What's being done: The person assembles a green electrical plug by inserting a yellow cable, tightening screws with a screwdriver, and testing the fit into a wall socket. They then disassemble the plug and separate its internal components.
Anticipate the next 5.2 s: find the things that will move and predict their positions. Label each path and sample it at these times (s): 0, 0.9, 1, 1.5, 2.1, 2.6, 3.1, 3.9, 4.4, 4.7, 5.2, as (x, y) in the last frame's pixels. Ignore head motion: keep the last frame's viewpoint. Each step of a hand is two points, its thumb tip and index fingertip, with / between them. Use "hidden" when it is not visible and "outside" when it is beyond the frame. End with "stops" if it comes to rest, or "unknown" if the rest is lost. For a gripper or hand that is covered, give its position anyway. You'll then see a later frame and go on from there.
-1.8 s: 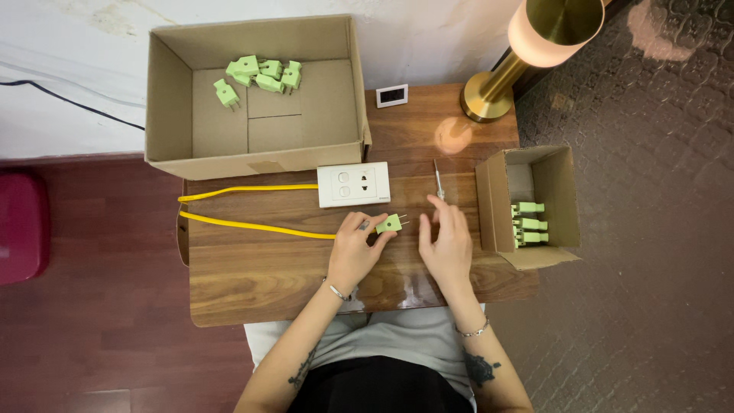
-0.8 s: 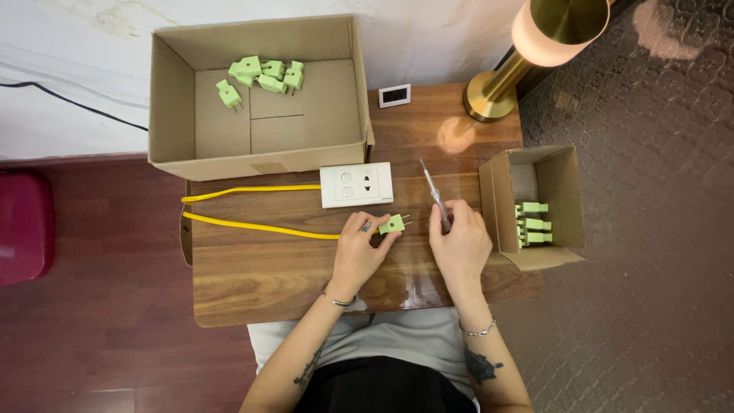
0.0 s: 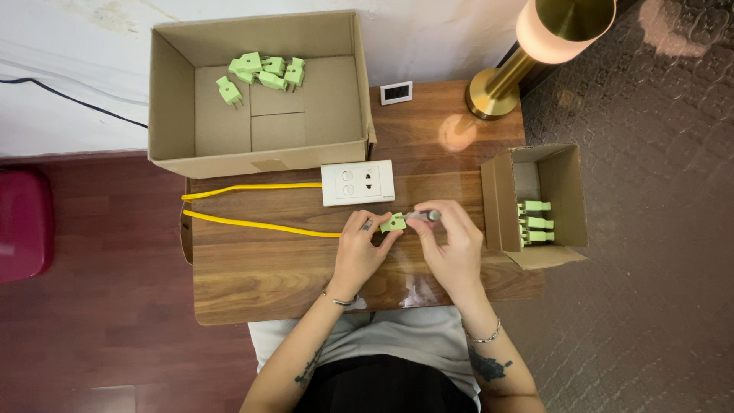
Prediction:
clear-handled screwdriver: (420, 216) (415, 211) (415, 211) (412, 211) (400, 216) (399, 223) (404, 214) (403, 219) stops
right hand: (407, 217)/(414, 212) (406, 209)/(414, 205) (404, 210)/(414, 205) (400, 207)/(414, 207) (387, 217)/(399, 218) (399, 224)/(390, 225) (393, 216)/(395, 211) (391, 226)/(393, 213) (387, 228)/(385, 199) (394, 220)/(389, 211) (386, 226)/(389, 211)

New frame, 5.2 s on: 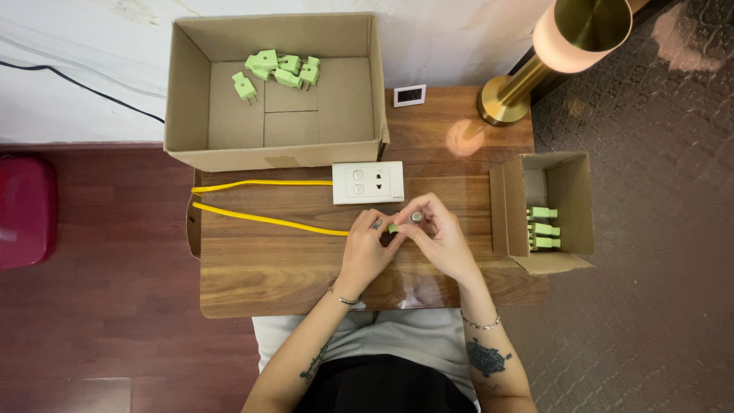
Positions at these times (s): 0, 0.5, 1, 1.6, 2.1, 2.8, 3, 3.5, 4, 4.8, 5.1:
right hand: (397, 224)/(400, 210) (410, 220)/(401, 191) (410, 216)/(400, 210) (398, 227)/(402, 215) (405, 222)/(400, 193) (409, 215)/(396, 202) (394, 230)/(399, 214) (409, 217)/(395, 200) (401, 222)/(399, 215) (412, 222)/(407, 215) (417, 217)/(401, 196)

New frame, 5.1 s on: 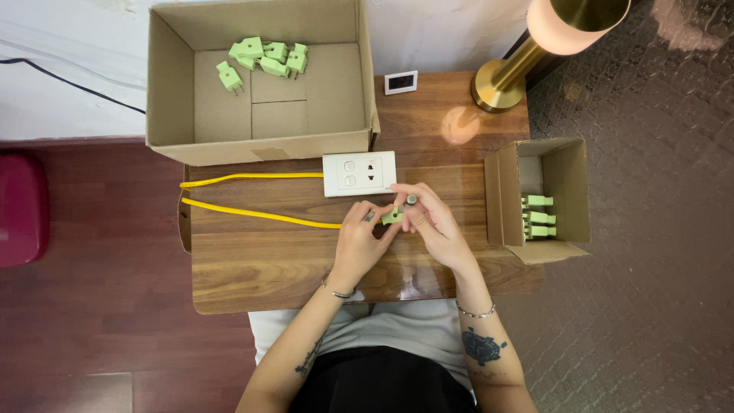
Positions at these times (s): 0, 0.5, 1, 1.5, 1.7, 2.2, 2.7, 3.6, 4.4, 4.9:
clear-handled screwdriver: (407, 204) (404, 212) (404, 214) (406, 209) (411, 204) (448, 177) (440, 178) stops
left hand: (399, 224)/(392, 208) (399, 223)/(393, 210) (396, 225)/(392, 212) (400, 223)/(393, 210) (400, 222)/(392, 208) (399, 221)/(392, 207) (401, 222)/(391, 207) (396, 227)/(392, 209) (394, 235)/(394, 216) (380, 233)/(378, 220)
right hand: (410, 208)/(393, 187) (398, 216)/(393, 209) (391, 222)/(392, 196) (397, 213)/(394, 202) (401, 207)/(401, 197) (445, 181)/(451, 180) (441, 192)/(438, 183) (424, 211)/(417, 199) (399, 229)/(401, 212) (396, 232)/(399, 214)

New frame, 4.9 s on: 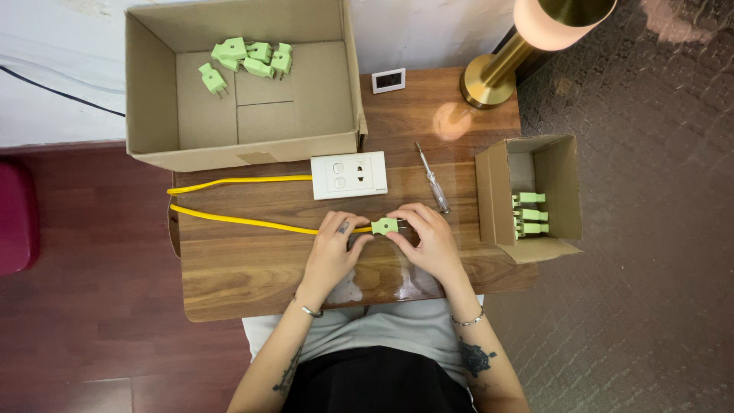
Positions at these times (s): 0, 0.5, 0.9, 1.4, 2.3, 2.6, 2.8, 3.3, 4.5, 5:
green plug cover: (385, 226) (386, 226) (392, 218) (398, 201) (393, 206) (395, 205) (398, 205) (405, 196) stops
right hand: (387, 234)/(389, 216) (388, 236)/(387, 216) (392, 229)/(396, 208) (403, 209)/(401, 193) (402, 209)/(394, 202) (403, 209)/(396, 202) (405, 208)/(399, 203) (409, 207)/(406, 207) (407, 225)/(405, 224) (407, 225)/(407, 226)

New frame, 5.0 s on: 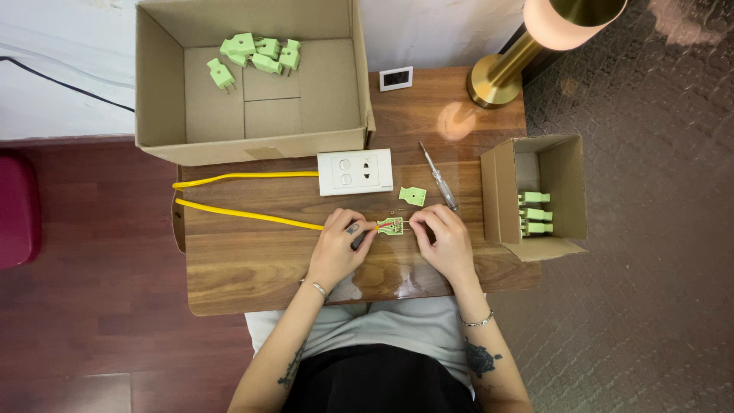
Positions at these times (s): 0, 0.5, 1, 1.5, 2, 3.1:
metal plug prong: (406, 221) (412, 207) stops
right hand: (412, 222)/(412, 223) (423, 212)/(422, 213) (417, 216)/(417, 216) (407, 232)/(408, 229) (407, 231)/(408, 231) (400, 235)/(401, 221)

